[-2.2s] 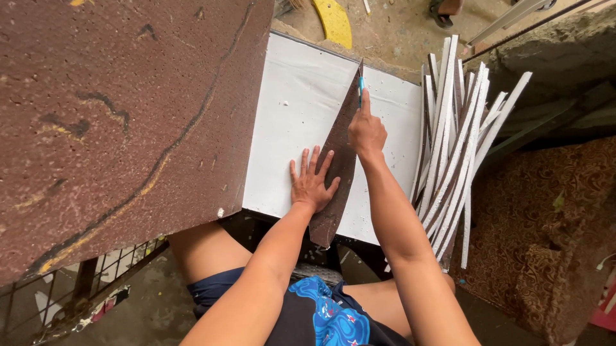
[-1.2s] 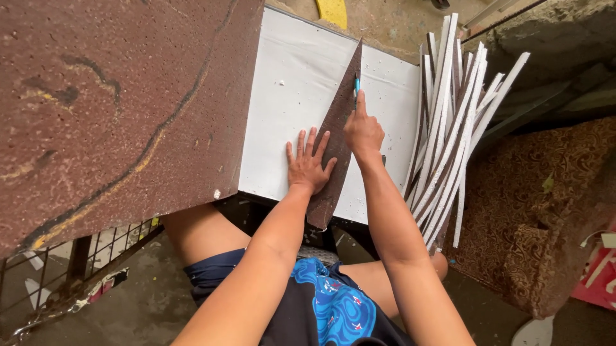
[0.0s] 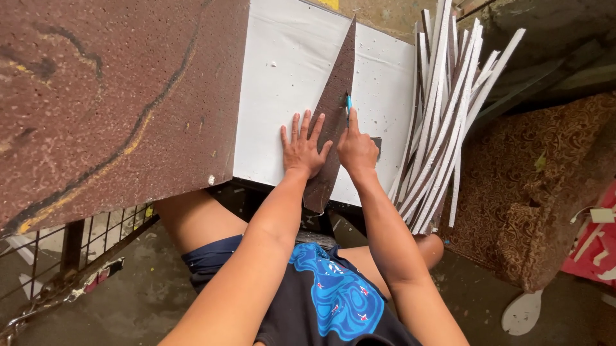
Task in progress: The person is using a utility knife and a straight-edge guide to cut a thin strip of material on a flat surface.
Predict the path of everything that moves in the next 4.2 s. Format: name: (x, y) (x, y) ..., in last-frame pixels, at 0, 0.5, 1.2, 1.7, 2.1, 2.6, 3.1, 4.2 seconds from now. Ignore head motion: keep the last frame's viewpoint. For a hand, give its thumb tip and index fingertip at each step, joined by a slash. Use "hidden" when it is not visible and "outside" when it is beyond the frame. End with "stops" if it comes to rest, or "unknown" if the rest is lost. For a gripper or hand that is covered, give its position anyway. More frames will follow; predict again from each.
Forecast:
blue utility knife: (348, 103) (348, 122) (349, 142) (356, 105) (355, 100) (353, 114) (351, 129) (348, 134)
tapered brown foam piece: (331, 120) (333, 119) (333, 124) (337, 96) stops
left hand: (332, 142)/(322, 115) (332, 142)/(322, 116) (324, 169)/(322, 133) (331, 145)/(326, 108) (322, 159)/(324, 108) stops
right hand: (346, 131)/(351, 110) (345, 149)/(349, 128) (343, 168)/(356, 142) (353, 134)/(361, 106) (355, 118)/(357, 100) (353, 132)/(355, 115) (351, 148)/(355, 130) (341, 157)/(348, 137)

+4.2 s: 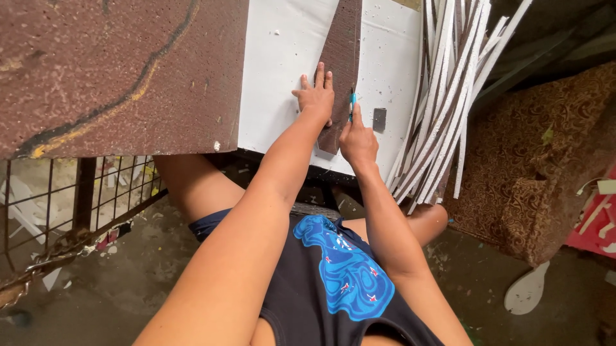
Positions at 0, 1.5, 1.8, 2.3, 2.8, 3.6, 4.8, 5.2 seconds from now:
blue utility knife: (352, 101) (343, 147) (340, 153) (336, 162) (330, 177) (371, 72) (368, 24) (368, 24)
tapered brown foam piece: (341, 65) (342, 72) (342, 72) (342, 73) (342, 74) (338, 71) (343, 93) (342, 94)
left hand: (327, 127)/(328, 75) (331, 126)/(329, 72) (331, 127)/(329, 72) (331, 127)/(329, 72) (331, 127)/(329, 72) (335, 131)/(319, 82) (328, 150)/(323, 104) (328, 149)/(323, 103)
right hand: (346, 124)/(353, 104) (339, 167)/(348, 146) (336, 174)/(346, 152) (330, 183)/(343, 160) (325, 198)/(337, 175) (371, 90)/(374, 81) (369, 39)/(370, 34) (368, 40)/(370, 32)

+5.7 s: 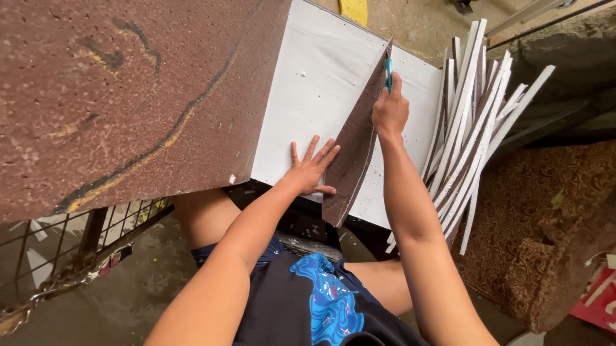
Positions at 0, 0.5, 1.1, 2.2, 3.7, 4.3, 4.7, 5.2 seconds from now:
blue utility knife: (388, 71) (386, 83) (372, 166) (362, 200) (425, 204) (490, 191) (509, 194) (397, 141)
tapered brown foam piece: (357, 140) (358, 140) (358, 140) (355, 142) (353, 145) (351, 151) stops
thin brown and white foam strip: hidden (376, 147) (376, 147) (376, 147) (410, 173) (483, 161) (478, 152) (478, 152)
left hand: (337, 192)/(338, 147) (338, 192)/(339, 147) (340, 190)/(339, 146) (341, 188)/(339, 145) (337, 171)/(333, 156) (332, 174)/(326, 156) (335, 173)/(327, 150) (348, 181)/(339, 137)
right hand: (387, 90)/(391, 75) (385, 104)/(387, 91) (370, 184)/(375, 172) (360, 216)/(365, 203) (395, 206)/(405, 210) (468, 200)/(474, 203) (492, 199)/(488, 210) (388, 161)/(399, 142)

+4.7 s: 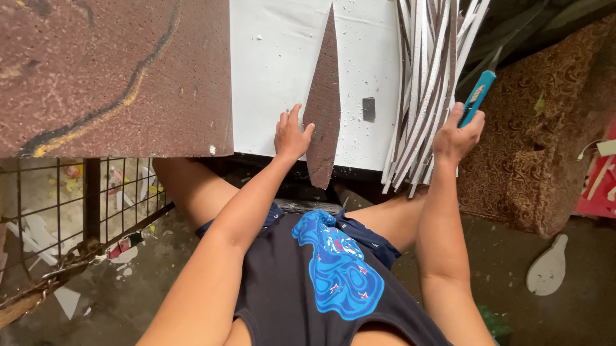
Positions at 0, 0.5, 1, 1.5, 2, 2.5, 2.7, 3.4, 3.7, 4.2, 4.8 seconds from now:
blue utility knife: (477, 96) (358, 73) (339, 36) (338, 31) stops
left hand: (312, 127)/(299, 106) (327, 131)/(307, 91) (323, 132)/(307, 88) (323, 132)/(307, 87) (323, 131)/(307, 87) (322, 132)/(307, 87) (322, 131)/(307, 86) stops
right hand: (462, 105)/(462, 119) (355, 95)/(361, 75) (337, 62)/(342, 34) (337, 58)/(343, 30) (336, 58)/(341, 31) (334, 64)/(339, 33) stops

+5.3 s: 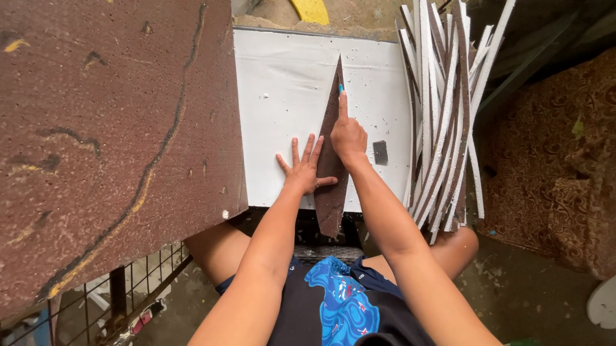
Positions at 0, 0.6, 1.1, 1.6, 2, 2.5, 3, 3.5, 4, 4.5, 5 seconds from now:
blue utility knife: (341, 89) (341, 92) (342, 95) (343, 98) (343, 99) (342, 100) (343, 102) (343, 105) (344, 109) (344, 112) (344, 119)
right hand: (344, 125)/(344, 92) (343, 126)/(344, 95) (344, 130)/(345, 99) (345, 131)/(345, 100) (344, 133)/(344, 102) (344, 135)/(345, 104) (344, 136)/(345, 106) (344, 138)/(345, 108) (344, 143)/(345, 112) (343, 145)/(346, 115) (343, 150)/(346, 122)

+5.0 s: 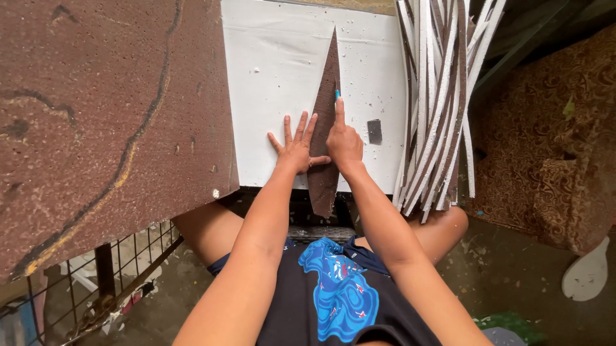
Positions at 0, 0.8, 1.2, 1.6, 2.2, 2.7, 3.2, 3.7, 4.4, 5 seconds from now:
blue utility knife: (338, 95) (342, 101) (342, 85) (341, 85) (343, 89) (343, 92) (342, 96) (343, 101) (345, 108) (345, 115)
tapered brown foam piece: (324, 128) (328, 124) (329, 115) stops
right hand: (336, 128)/(340, 98) (346, 135)/(349, 107) (343, 122)/(347, 92) (334, 121)/(346, 90) (338, 126)/(346, 93) (340, 131)/(347, 98) (340, 134)/(346, 101) (341, 138)/(347, 106) (343, 145)/(349, 114) (344, 151)/(349, 121)

